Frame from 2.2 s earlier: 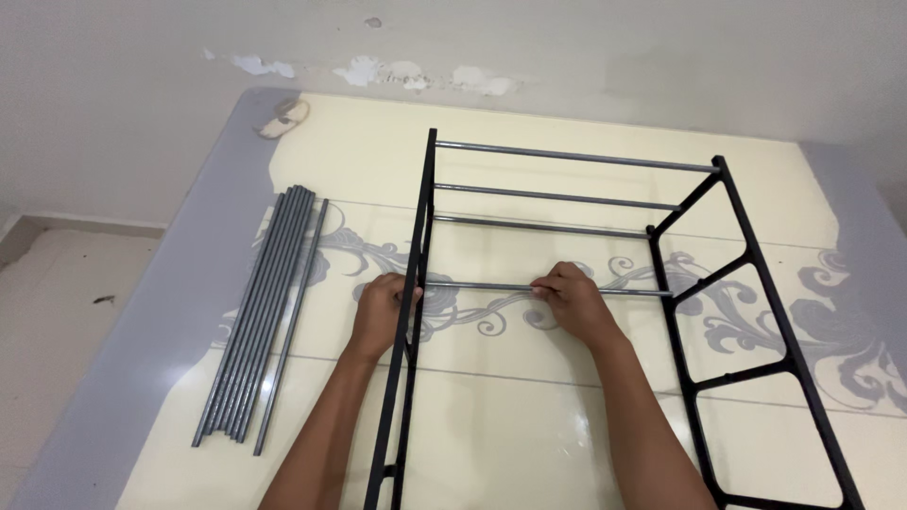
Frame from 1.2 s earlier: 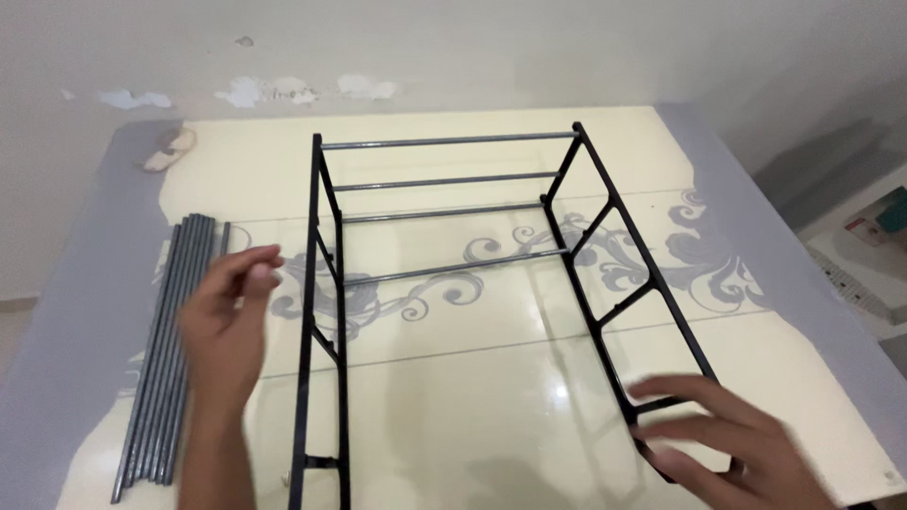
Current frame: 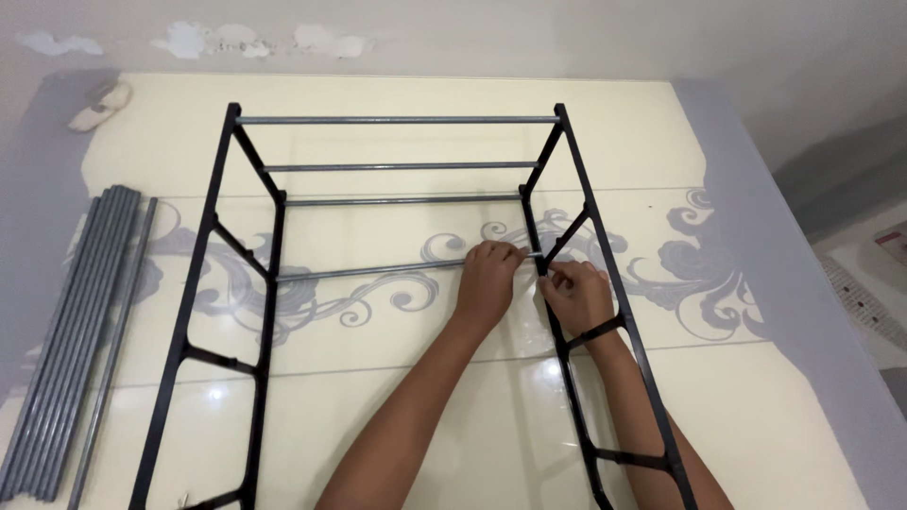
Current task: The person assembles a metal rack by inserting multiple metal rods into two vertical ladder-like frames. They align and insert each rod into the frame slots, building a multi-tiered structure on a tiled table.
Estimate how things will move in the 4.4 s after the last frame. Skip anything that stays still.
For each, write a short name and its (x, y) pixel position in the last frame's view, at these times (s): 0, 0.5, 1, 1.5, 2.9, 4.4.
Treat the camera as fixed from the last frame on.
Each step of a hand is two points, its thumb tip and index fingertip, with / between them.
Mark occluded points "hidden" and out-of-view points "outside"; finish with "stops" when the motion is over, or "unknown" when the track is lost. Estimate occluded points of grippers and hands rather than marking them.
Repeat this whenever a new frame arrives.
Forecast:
black-sided metal rack: (408, 290) (404, 292) (407, 292) (407, 295) (430, 290) (389, 315)
left hand: (508, 269)/(523, 252) (506, 273)/(521, 258) (507, 274)/(524, 260) (504, 274)/(526, 263) (314, 281)/(241, 286) (128, 366)/(147, 336)
right hand: (541, 281)/(548, 268) (542, 277)/(549, 266) (538, 278)/(545, 266) (538, 288)/(541, 266) (545, 285)/(552, 270) outside

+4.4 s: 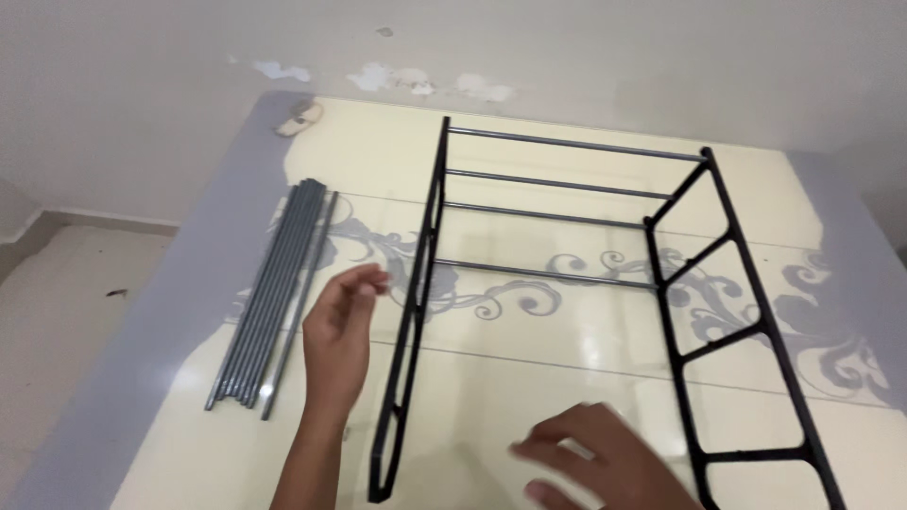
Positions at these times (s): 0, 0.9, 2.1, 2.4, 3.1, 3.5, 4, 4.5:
gray metal rod: (302, 302) (314, 300) (534, 278) (543, 244) (557, 245) stops
left hand: (370, 287)/(377, 271) (312, 305)/(309, 296) (421, 321)/(429, 294) (378, 247)/(378, 231) (426, 235)/(422, 216) (429, 234)/(430, 224) stops
right hand: (532, 491)/(522, 455) (523, 349)/(516, 317) (521, 292)/(528, 272) (550, 244)/(570, 242) (545, 244)/(558, 247) (540, 241)/(550, 245) stops

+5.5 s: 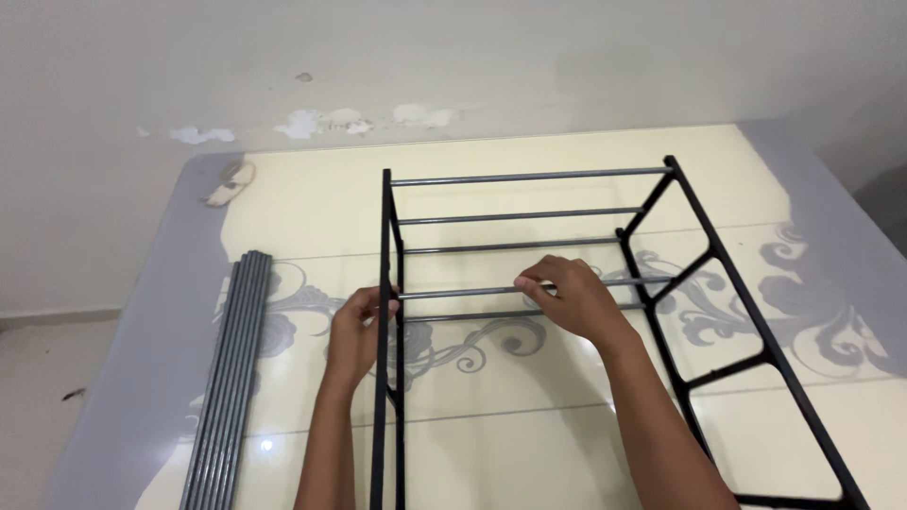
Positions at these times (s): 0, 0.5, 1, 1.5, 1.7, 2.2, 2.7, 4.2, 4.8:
left hand: (394, 303)/(393, 293) (359, 300)/(359, 282) outside (632, 313)/(624, 307) (623, 283)/(611, 282) (624, 273)/(639, 274) (621, 271)/(638, 274) (629, 271)/(643, 272) (572, 269)/(550, 274)
right hand: (517, 280)/(523, 284) (675, 362)/(681, 337) outside/(901, 360) (669, 295)/(667, 278) (653, 288)/(658, 272) (660, 286)/(663, 273) (659, 284)/(661, 269) (659, 288)/(663, 275) (658, 287)/(662, 284)

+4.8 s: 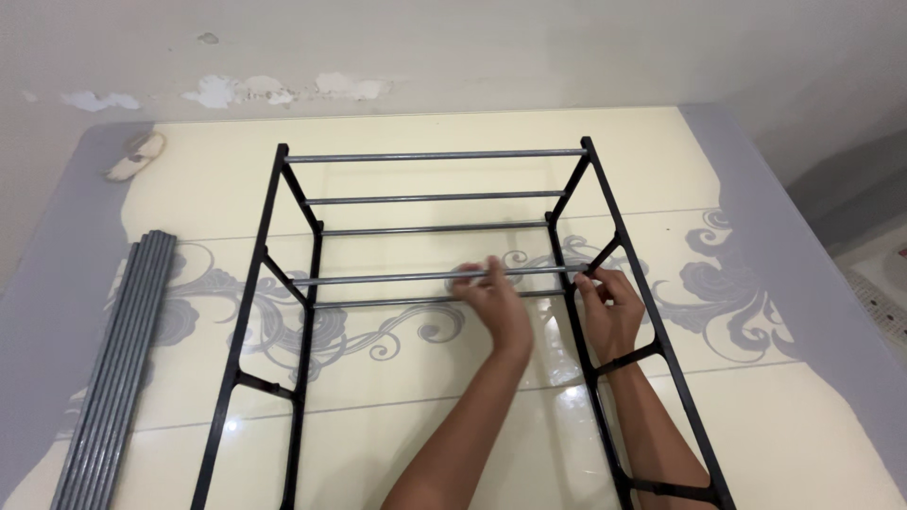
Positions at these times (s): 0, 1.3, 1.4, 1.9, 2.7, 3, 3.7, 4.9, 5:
left hand: (493, 258)/(474, 262) (308, 274)/(282, 271) (309, 274)/(282, 272) (306, 267)/(307, 270) (308, 267)/(303, 266) (329, 269)/(273, 282) (476, 402)/(468, 388) (211, 401)/(182, 381) (197, 405)/(176, 385)
right hand: (579, 278)/(585, 274) (595, 271)/(594, 254) (595, 271)/(594, 254) (596, 271)/(594, 252) (593, 272)/(592, 251) (606, 264)/(605, 240) outside/(729, 473) (329, 449)/(323, 413) (338, 438)/(326, 404)

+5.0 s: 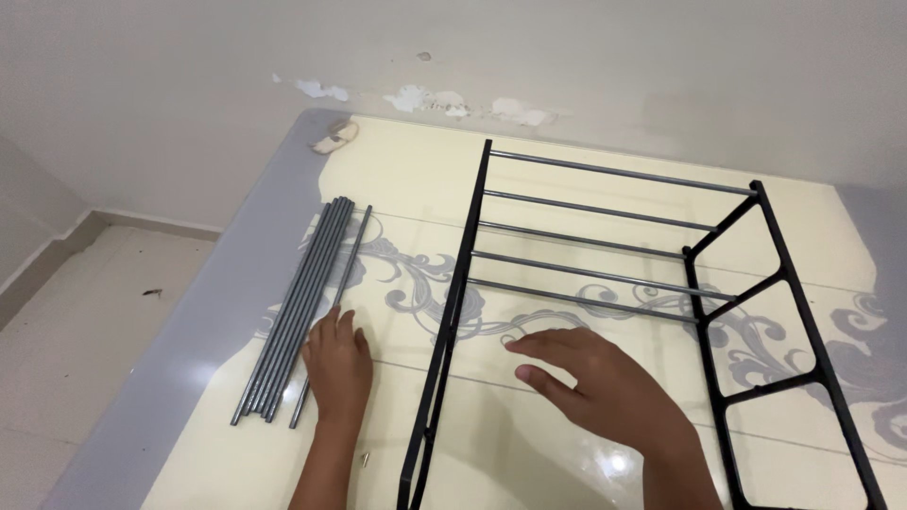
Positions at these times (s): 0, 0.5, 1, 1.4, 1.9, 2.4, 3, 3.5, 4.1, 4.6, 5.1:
gray metal rod: (333, 313) (349, 321) (456, 261) (513, 262) (621, 229) (621, 236) (625, 241) (629, 251) (604, 259) (598, 251) (598, 251)
left hand: (358, 336)/(348, 315) (344, 332)/(338, 316) (385, 296)/(385, 275) (459, 272)/(466, 258) (470, 229)/(468, 204) (471, 237)/(468, 211) (467, 237)/(467, 213) (466, 239)/(466, 212) (461, 242)/(461, 214) (450, 252)/(457, 226) outside/(577, 495)
right hand: (520, 375)/(507, 347) (538, 363)/(528, 340) (503, 335)/(491, 311) (481, 276)/(490, 255) (574, 229)/(597, 237) (569, 232)/(592, 238) (565, 233)/(573, 227) (559, 232)/(568, 232) (543, 243)/(549, 228) (670, 330)/(680, 308) outside

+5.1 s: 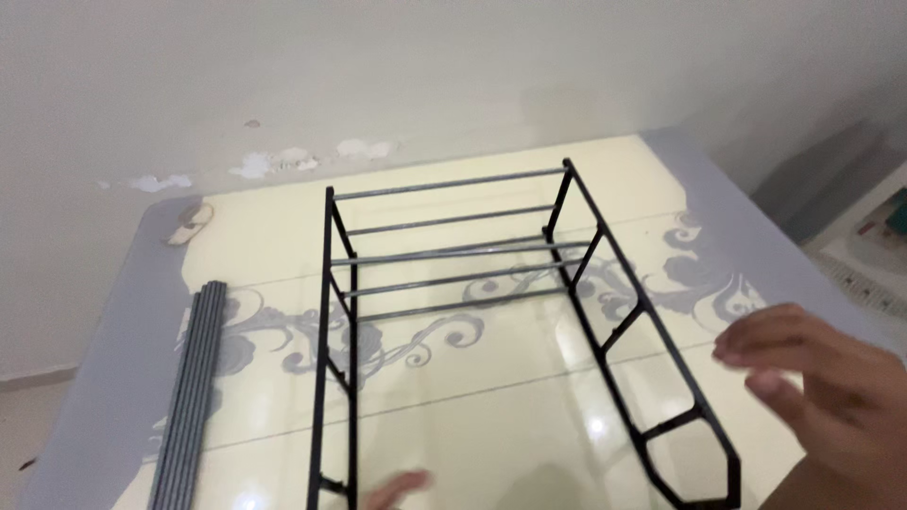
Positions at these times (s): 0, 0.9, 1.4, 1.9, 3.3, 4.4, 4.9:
gray metal rod: (462, 305) (462, 305) (462, 305) (462, 305) (462, 305) (462, 305) (473, 281)
gray metal rod: (465, 278) (465, 278) (465, 278) (465, 278) (465, 278) (465, 278) (471, 256)
gray metal rod: (461, 254) (461, 254) (463, 248) (469, 243) (468, 251) (468, 255) (470, 226)
black-sided metal rack: (478, 317) (462, 325) (462, 329) (463, 328) (471, 327) (475, 328) (474, 301)
left hand: outside/(486, 490) (543, 266)/(520, 259) (530, 239)/(545, 242) (535, 234)/(550, 236) (450, 239)/(450, 236) (344, 258)/(320, 264) (348, 259)/(314, 259)
right hand: (747, 377)/(726, 367) (606, 264)/(608, 231) (615, 265)/(610, 234) (613, 265)/(610, 236) (606, 262)/(609, 234) (613, 264)/(610, 237) (621, 232)/(603, 206)

